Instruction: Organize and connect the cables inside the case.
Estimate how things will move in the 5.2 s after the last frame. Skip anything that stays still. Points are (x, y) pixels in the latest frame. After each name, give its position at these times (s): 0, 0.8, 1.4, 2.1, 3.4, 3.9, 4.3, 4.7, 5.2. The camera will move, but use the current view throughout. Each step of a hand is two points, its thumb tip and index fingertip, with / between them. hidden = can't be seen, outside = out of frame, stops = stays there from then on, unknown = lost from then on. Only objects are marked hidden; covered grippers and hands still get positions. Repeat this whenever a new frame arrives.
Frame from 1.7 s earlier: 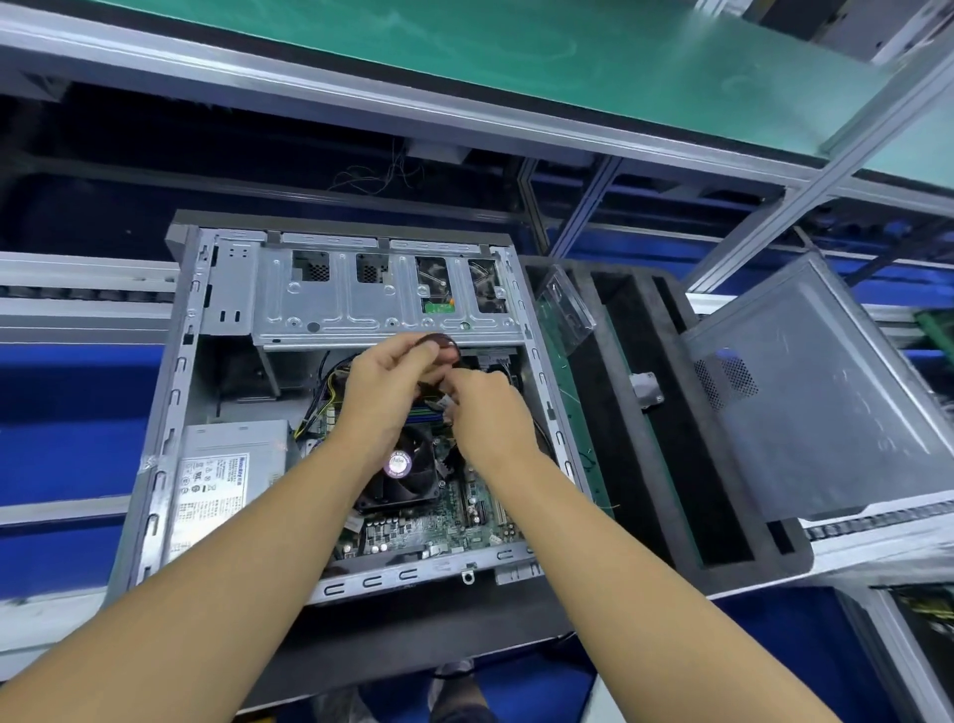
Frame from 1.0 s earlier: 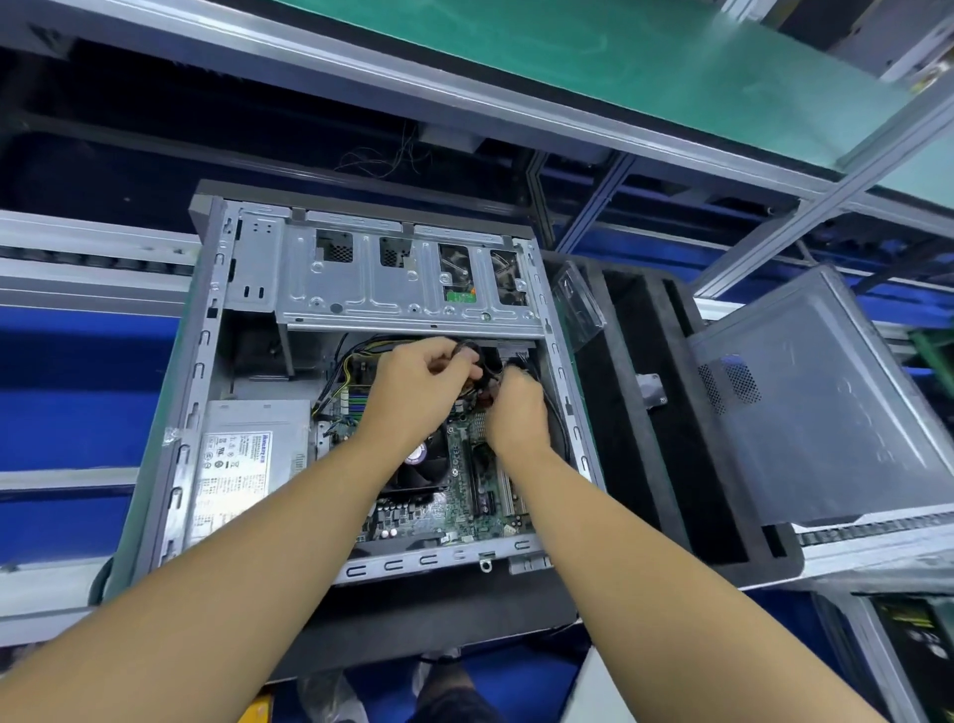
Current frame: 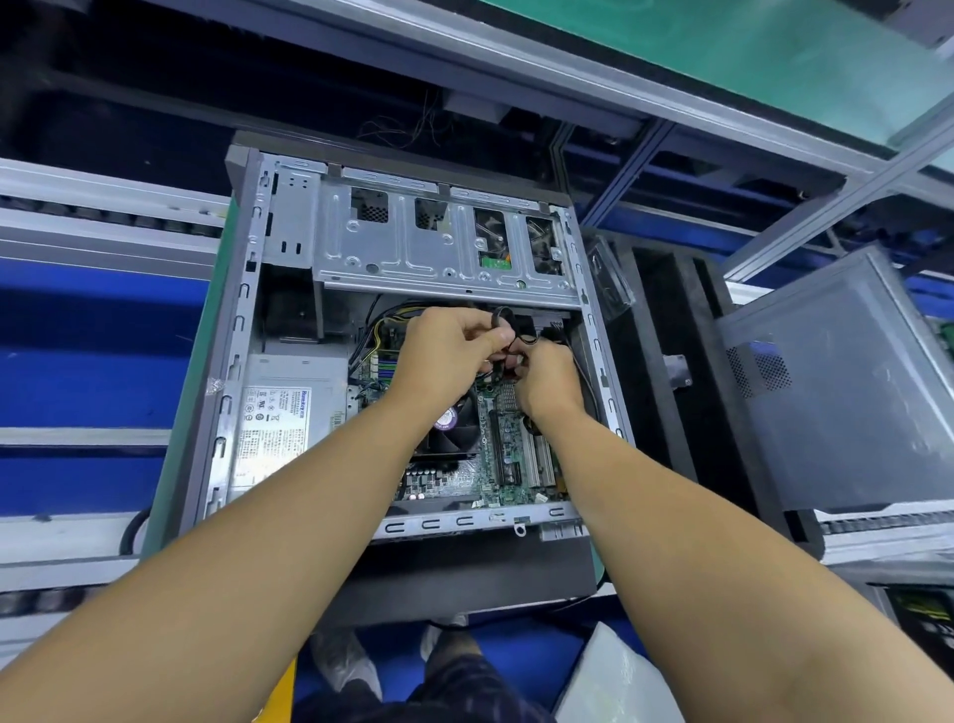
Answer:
black cable bundle: (510, 331) (511, 334) (508, 329) (509, 329) (519, 336) (518, 335) (506, 342) (524, 377) (537, 365)
left hand: (507, 331)/(512, 330) (511, 338)/(507, 345) (485, 310)/(492, 301) (489, 315)/(492, 300) (505, 334)/(509, 326) (506, 338)/(509, 331) (494, 327)/(503, 319) (520, 393)/(502, 413) (518, 436)/(520, 411)
right hand: (534, 375)/(514, 363) (534, 369)/(515, 352) (525, 376)/(529, 366) (546, 371)/(526, 362) (525, 376)/(512, 358) (542, 377)/(513, 360) (513, 392)/(515, 368) (536, 420)/(531, 371) (529, 436)/(535, 384)

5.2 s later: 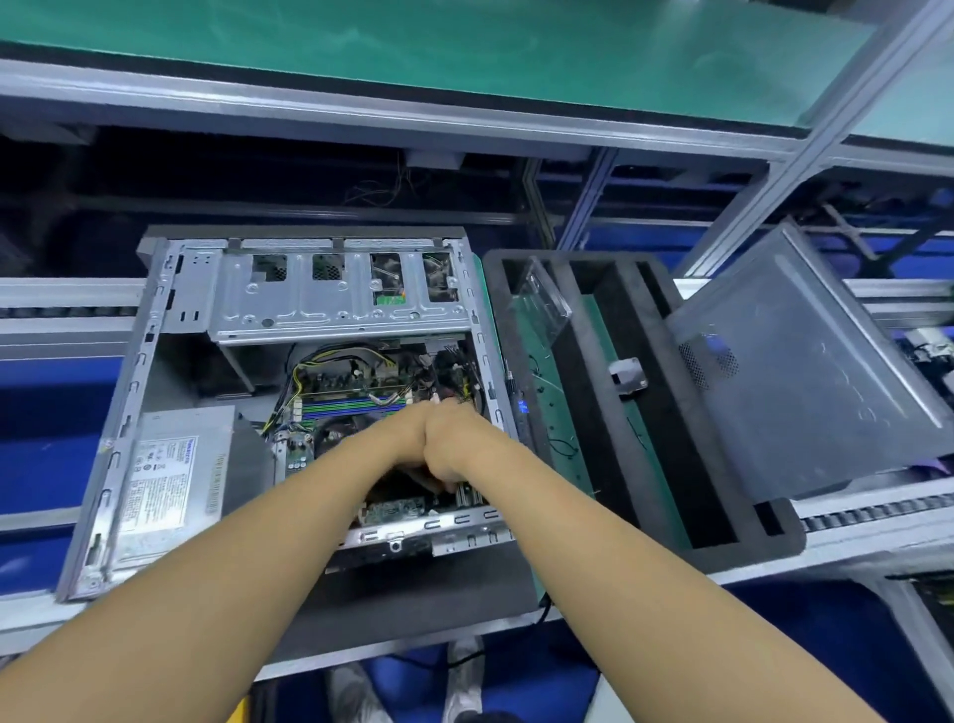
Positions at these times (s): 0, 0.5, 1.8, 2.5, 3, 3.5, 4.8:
black cable bundle: (444, 388) (436, 400) (436, 391) (427, 405) (432, 415) (426, 422) (423, 424)
left hand: (434, 458)/(441, 434) (374, 380)/(371, 398) (438, 432)/(457, 427) (441, 464)/(444, 449) (413, 422)/(404, 420) (399, 437)/(401, 436) (397, 467)/(370, 482)
right hand: (434, 456)/(445, 407) (425, 469)/(432, 484) (452, 450)/(442, 436) (473, 482)/(452, 447) (447, 489)/(414, 499) (414, 499)/(408, 504) (411, 502)/(409, 506)

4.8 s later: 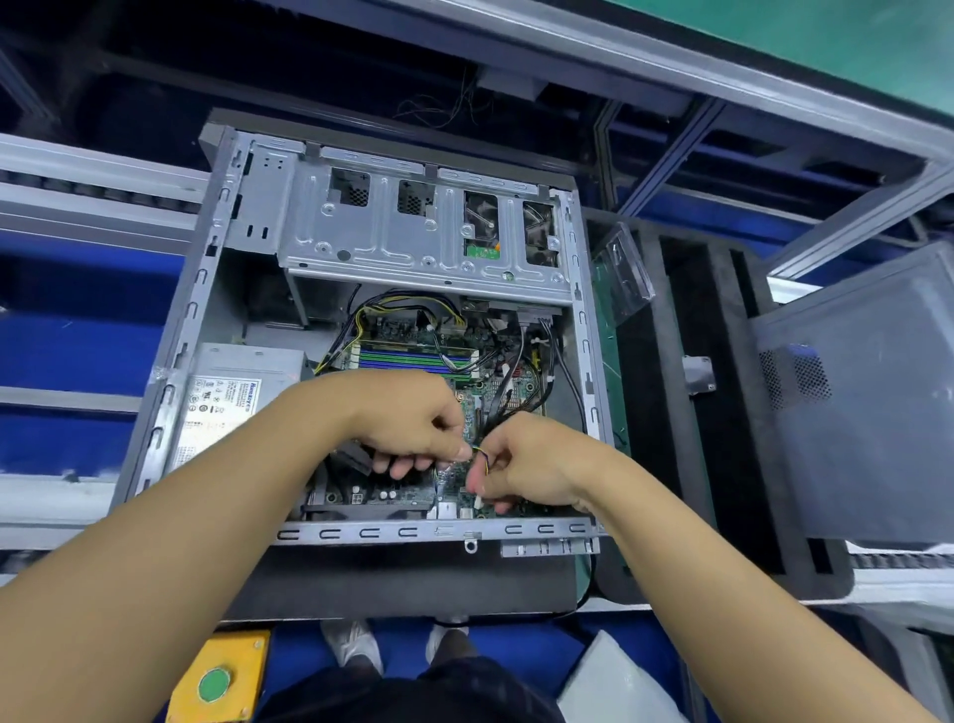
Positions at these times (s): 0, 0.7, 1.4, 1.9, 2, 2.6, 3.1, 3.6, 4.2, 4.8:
black cable bundle: (501, 405) (502, 397) (496, 394) (494, 395) (495, 395) (494, 395) (493, 396) (496, 396) (499, 394) (492, 388)
left hand: (467, 449)/(435, 459) (464, 439)/(436, 455) (443, 454)/(417, 466) (449, 451)/(421, 466) (449, 449)/(421, 466) (449, 449)/(426, 465) (448, 449)/(425, 465) (450, 451)/(427, 466) (446, 332)/(416, 365) (305, 245)/(314, 290)
right hand: (476, 488)/(473, 492) (468, 484)/(472, 484) (474, 485)/(471, 475) (471, 496)/(471, 480) (470, 497)/(470, 479) (470, 495)/(470, 478) (468, 494)/(470, 476) (474, 496)/(473, 477) (465, 487)/(472, 480) (471, 485)/(476, 471)

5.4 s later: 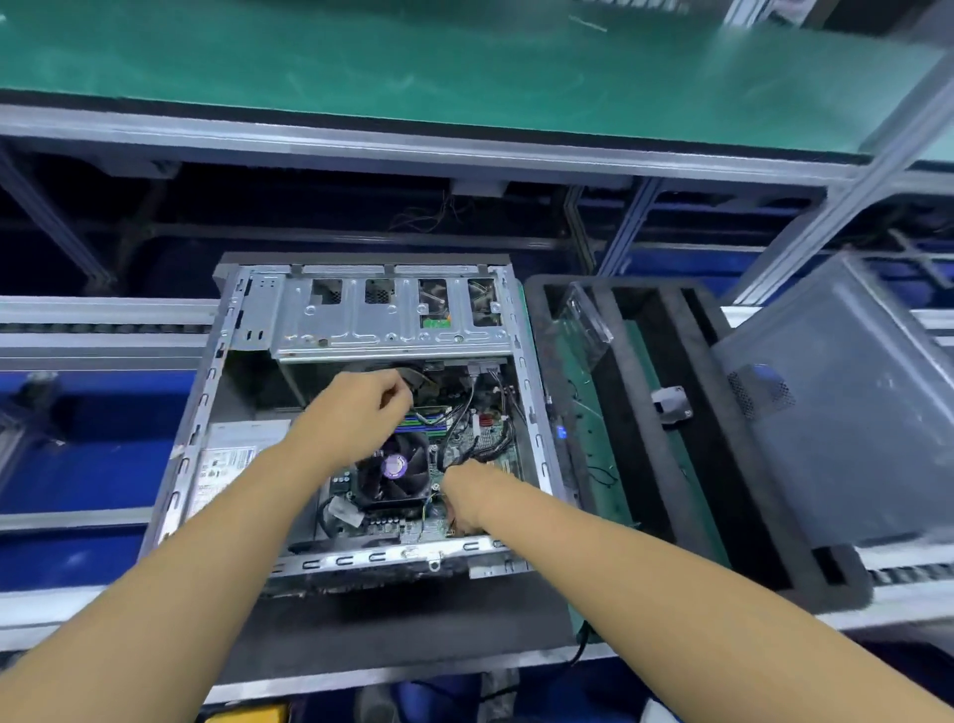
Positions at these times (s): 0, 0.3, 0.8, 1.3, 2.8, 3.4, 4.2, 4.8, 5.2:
black cable bundle: (465, 440) (471, 412) (470, 424) (470, 424) (470, 424) (470, 424) (470, 424) (470, 436) (464, 436)
white zip tie: hidden hidden hidden hidden outside (290, 369) (492, 372) (553, 396) (521, 403)
left hand: (403, 393)/(403, 409) (474, 423)/(476, 428) (408, 396)/(428, 396) outside outside (185, 372)/(203, 371) (408, 361)/(419, 358) (473, 426)/(502, 418) (465, 425)/(488, 416)
right hand: (466, 517)/(465, 511) (485, 470)/(475, 473) (446, 425)/(433, 453) outside outside (364, 364)/(359, 362) (515, 372)/(494, 360) (565, 392)/(557, 383) (517, 402)/(510, 404)

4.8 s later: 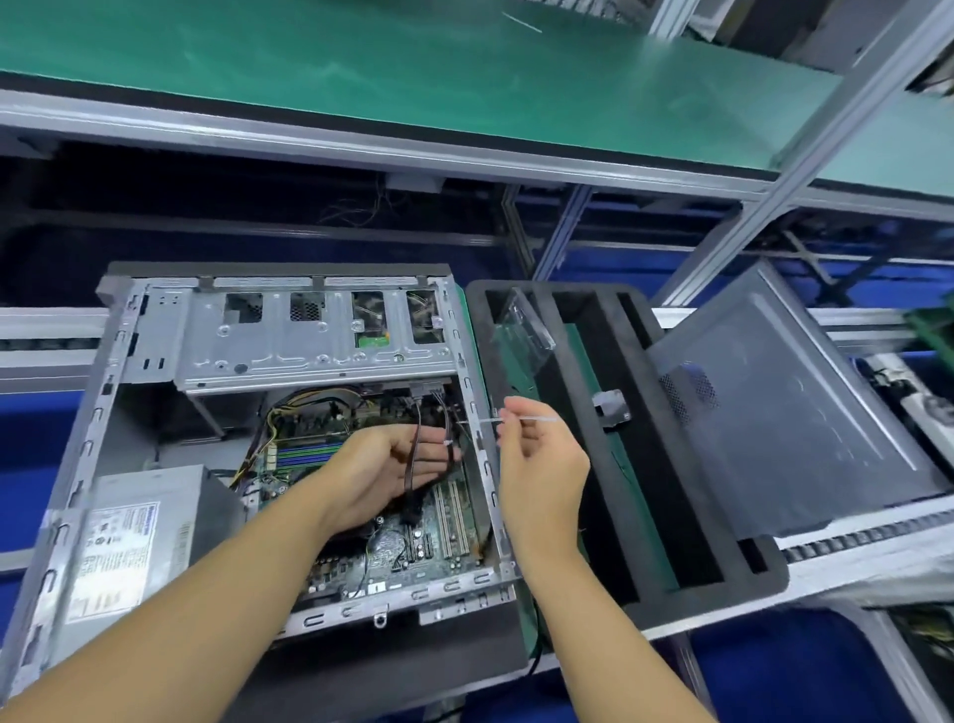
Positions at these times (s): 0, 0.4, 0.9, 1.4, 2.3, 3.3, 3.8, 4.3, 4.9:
black cable bundle: (413, 462) (408, 463) (407, 465) (413, 469) (411, 478) (415, 488) (412, 487) (417, 483) (424, 451)
white zip tie: (499, 420) (467, 427) (415, 448) (428, 434) (418, 440) (421, 443) (431, 437) (428, 445) (419, 444)
left hand: (416, 452)/(447, 440) (408, 452)/(432, 441) (384, 449)/(386, 456) (420, 444)/(408, 446) (412, 450)/(414, 445) (415, 456)/(423, 447) (405, 459)/(410, 455) (414, 461)/(405, 457) (420, 459)/(403, 457)
right hand: (512, 416)/(504, 406) (463, 427)/(455, 429) (446, 443)/(425, 440) (435, 433)/(423, 420) (433, 439)/(409, 438) (427, 437)/(425, 453) (461, 417)/(439, 429) (465, 419)/(457, 436) (428, 501)/(430, 470)

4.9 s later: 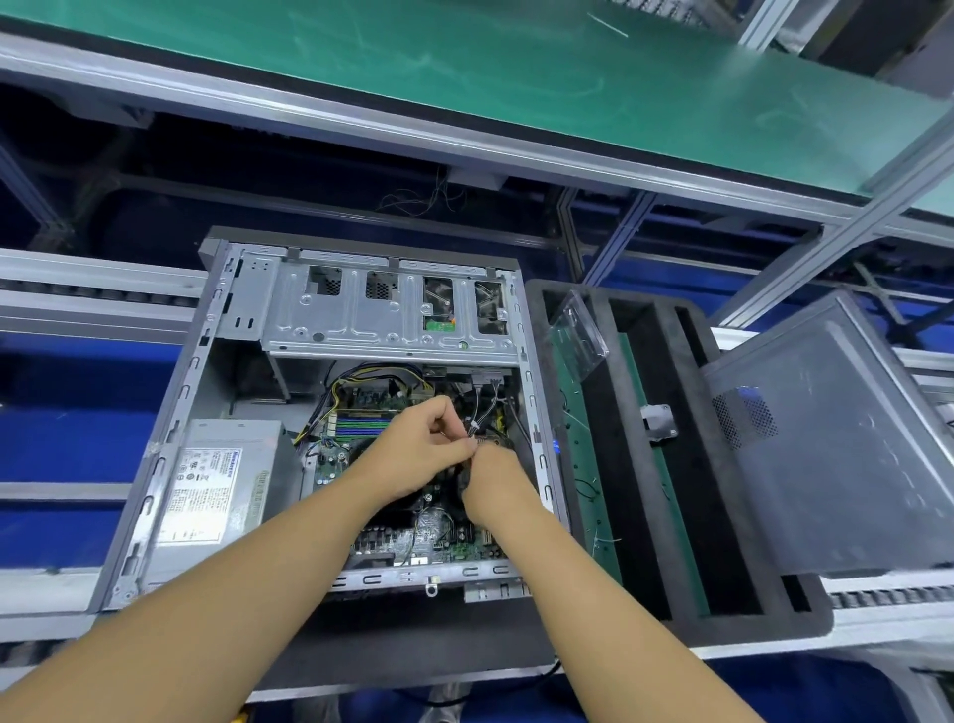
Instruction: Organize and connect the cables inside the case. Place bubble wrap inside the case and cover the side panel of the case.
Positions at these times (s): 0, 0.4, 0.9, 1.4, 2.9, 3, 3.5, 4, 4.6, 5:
black cable bundle: (471, 440) (469, 423) (476, 415) (476, 415) (476, 415) (476, 415) (476, 415) (476, 415) (476, 415) hidden
clear air-column bubble wrap: hidden hidden hidden hidden hidden hidden hidden outside (240, 515) (347, 275)
left hand: (474, 444)/(461, 440) (470, 442)/(463, 427) (411, 440)/(418, 442) (205, 469)/(211, 465) unknown
right hand: (476, 487)/(479, 458) (461, 504)/(480, 473) (438, 440)/(437, 443) (233, 474)/(216, 473) unknown

